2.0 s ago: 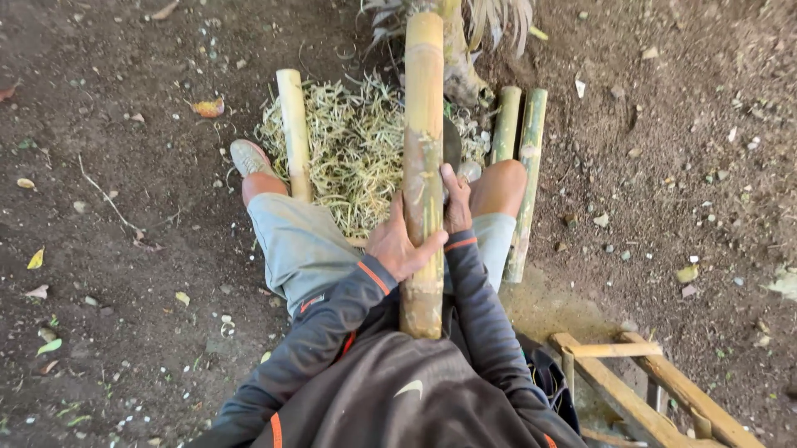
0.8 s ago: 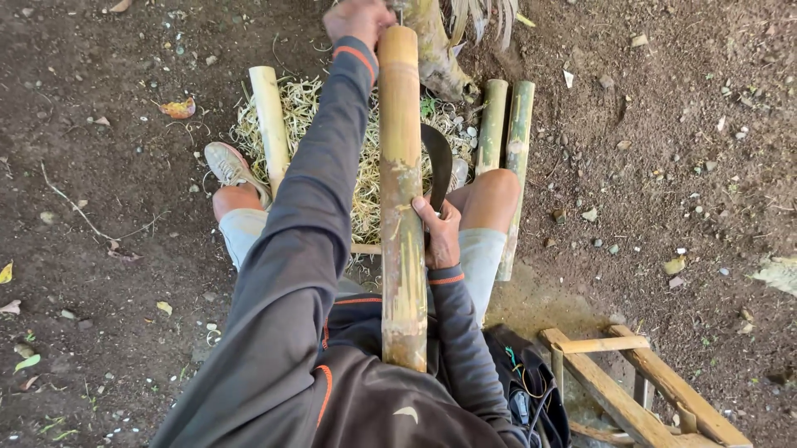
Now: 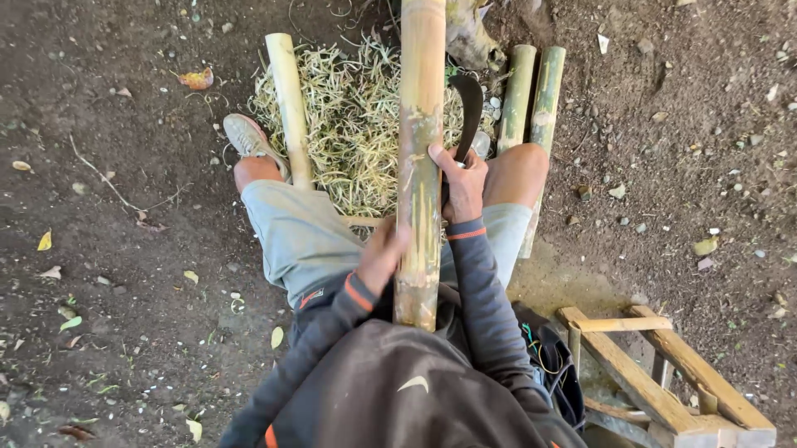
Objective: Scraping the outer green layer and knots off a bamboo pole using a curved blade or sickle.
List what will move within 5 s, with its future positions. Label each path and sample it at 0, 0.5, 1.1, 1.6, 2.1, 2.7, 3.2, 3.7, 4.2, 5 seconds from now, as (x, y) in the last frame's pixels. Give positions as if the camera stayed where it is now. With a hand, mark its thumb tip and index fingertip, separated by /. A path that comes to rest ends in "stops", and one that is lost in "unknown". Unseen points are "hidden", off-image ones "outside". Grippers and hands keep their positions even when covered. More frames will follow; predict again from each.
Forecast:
curved steel sickle: (472, 117) (496, 106) (506, 103) (534, 111) (521, 114) (487, 107) (485, 102) (472, 93) (467, 51) (474, 176)
left hand: (404, 221)/(407, 213) (416, 244)/(428, 229) (428, 244)/(433, 226) (428, 238)/(434, 220) (426, 228)/(424, 203) (435, 187)/(429, 166) (436, 190)/(423, 166) (398, 90)/(391, 72) (404, 49)/(398, 45) (411, 177)/(402, 180)
right hand: (436, 150)/(446, 159) (454, 142)/(456, 159) (446, 141)/(461, 155) (492, 153)/(477, 155) (516, 149)/(517, 140) (492, 131)/(485, 142) (486, 122)/(488, 144) (467, 107)/(483, 119) (452, 60)/(479, 40) (460, 180)/(485, 162)

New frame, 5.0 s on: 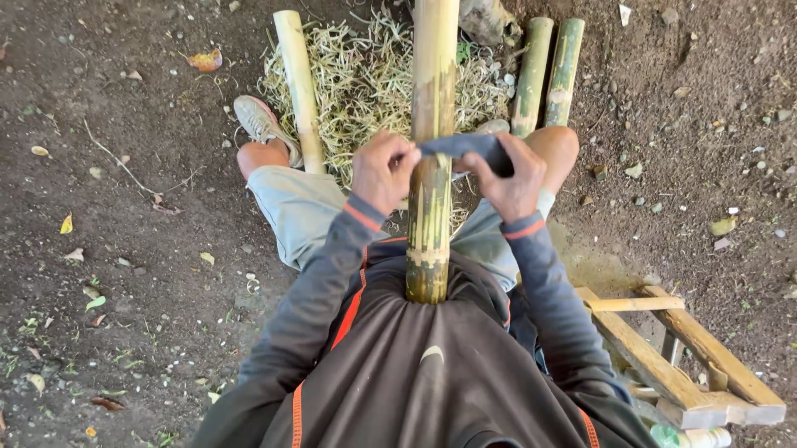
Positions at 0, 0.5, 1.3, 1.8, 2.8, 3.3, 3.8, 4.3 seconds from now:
curved steel sickle: (483, 149) (470, 55) (480, 85) (473, 139) (476, 153) (478, 47) (475, 154) (476, 44)
left hand: (417, 152)/(408, 156) (409, 51)/(410, 45) (413, 86)/(408, 88) (412, 145)/(408, 147) (410, 169)/(403, 171) (413, 55)/(407, 57) (407, 168)/(401, 167) (411, 59)/(406, 60)
right hand: (468, 154)/(494, 135) (451, 64)/(485, 78) (457, 94)/(495, 103) (454, 151)/(490, 151) (456, 164)/(487, 155) (459, 59)/(502, 61) (454, 165)/(491, 164) (460, 58)/(501, 51)

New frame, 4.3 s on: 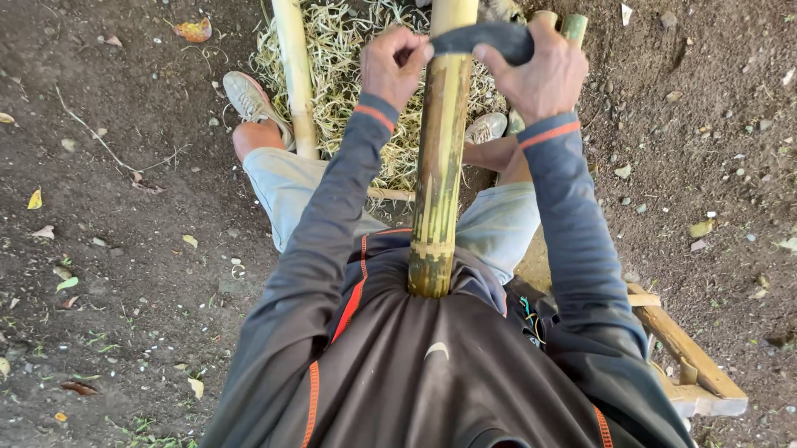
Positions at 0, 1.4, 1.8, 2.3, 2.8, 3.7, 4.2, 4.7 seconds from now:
curved steel sickle: (499, 40) (497, 126) (506, 148) (494, 125) (505, 48) (503, 81) (499, 123) (506, 34)
left hand: (427, 50)/(422, 50) (436, 123)/(422, 131) (447, 234)/(410, 179) (430, 224)/(417, 180) (415, 90)/(406, 68) (432, 82)/(427, 82) (423, 124)/(412, 131) (437, 34)/(429, 38)
right hand: (482, 54)/(526, 51) (475, 131)/(508, 138) (497, 161)/(506, 167) (484, 132)/(505, 144) (488, 59)/(530, 65) (485, 89)/(532, 91) (475, 127)/(519, 132) (485, 48)/(530, 55)

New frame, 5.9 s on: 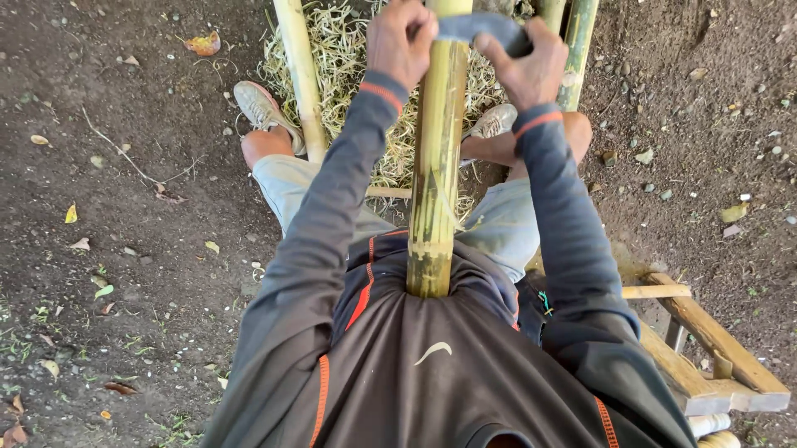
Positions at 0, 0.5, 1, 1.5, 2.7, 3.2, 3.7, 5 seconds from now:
curved steel sickle: (496, 29) (494, 67) (488, 174) (498, 20) (502, 19) (499, 101) (496, 23) (540, 153)
left hand: (434, 25)/(423, 30) (427, 62)/(416, 69) (425, 183)/(418, 188) (441, 10)/(429, 10) (435, 13)/(425, 21) (429, 105)/(417, 115) (424, 29)/(416, 31) (441, 214)/(445, 205)
right hand: (476, 42)/(516, 56) (472, 74)/(517, 87) (470, 180)/(505, 181) (480, 34)/(517, 57) (483, 31)/(522, 21) (478, 109)/(517, 109) (476, 39)/(516, 22) (548, 156)/(532, 176)

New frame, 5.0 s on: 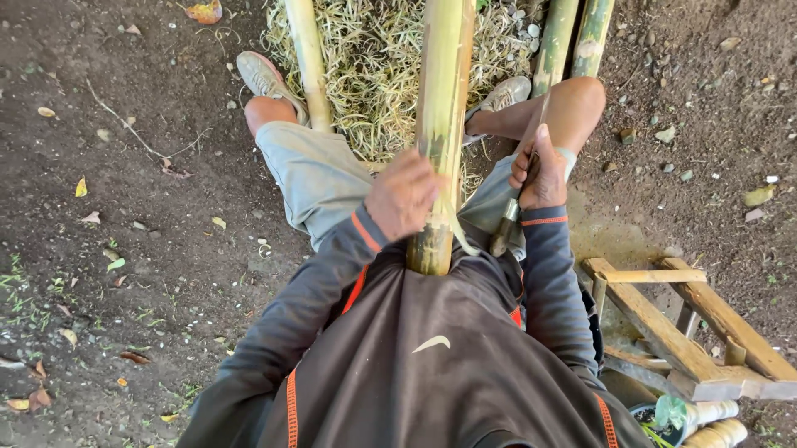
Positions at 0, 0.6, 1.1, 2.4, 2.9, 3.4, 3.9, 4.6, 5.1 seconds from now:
curved steel sickle: (539, 127) (534, 120) (546, 117) (522, 111) (493, 71) (502, 109) (513, 95) outside (482, 24)
left hand: (434, 185)/(438, 175) (443, 194)/(439, 175) (442, 193)/(432, 157) (447, 186)/(427, 144) (483, 85)/(461, 54) (358, 68)/(366, 63) (417, 50)/(414, 15) outside (407, 44)/(400, 56)
right hand: (547, 129)/(531, 151) (541, 127)/(519, 149) (551, 127)/(523, 144) (520, 133)/(515, 149) (489, 92)/(494, 110) (503, 128)/(507, 148) (518, 108)/(524, 129) outside (470, 42)/(502, 20)

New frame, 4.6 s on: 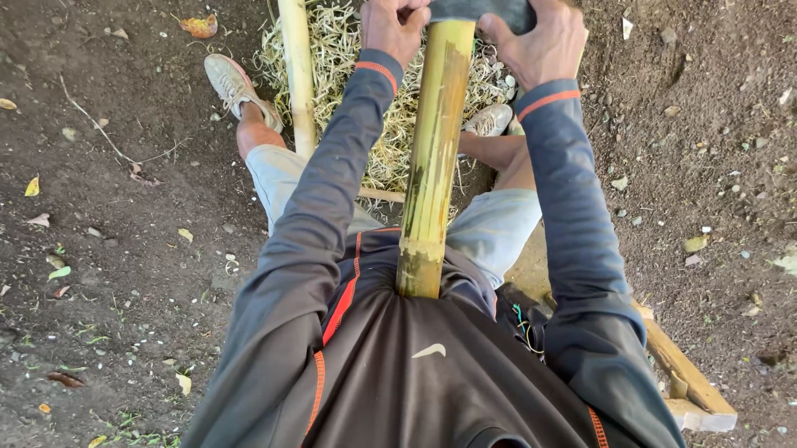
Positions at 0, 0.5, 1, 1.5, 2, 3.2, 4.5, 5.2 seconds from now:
curved steel sickle: (496, 10) (497, 69) (488, 158) (507, 5) (503, 99) (503, 48) (495, 190) (510, 38)
left hand: (428, 10)/(420, 9) (421, 76)/(414, 86) (415, 173)/(412, 172) (441, 8)/(435, 8) (433, 101)/(429, 104) (437, 43)/(426, 47) (440, 176)/(435, 177) (449, 26)/(434, 31)
right hand: (489, 24)/(520, 2) (486, 85)/(518, 69) (469, 171)/(497, 153) (494, 21)/outside (486, 108)/(517, 85) (485, 61)/(518, 44) (482, 192)/(506, 177) (491, 49)/(524, 36)

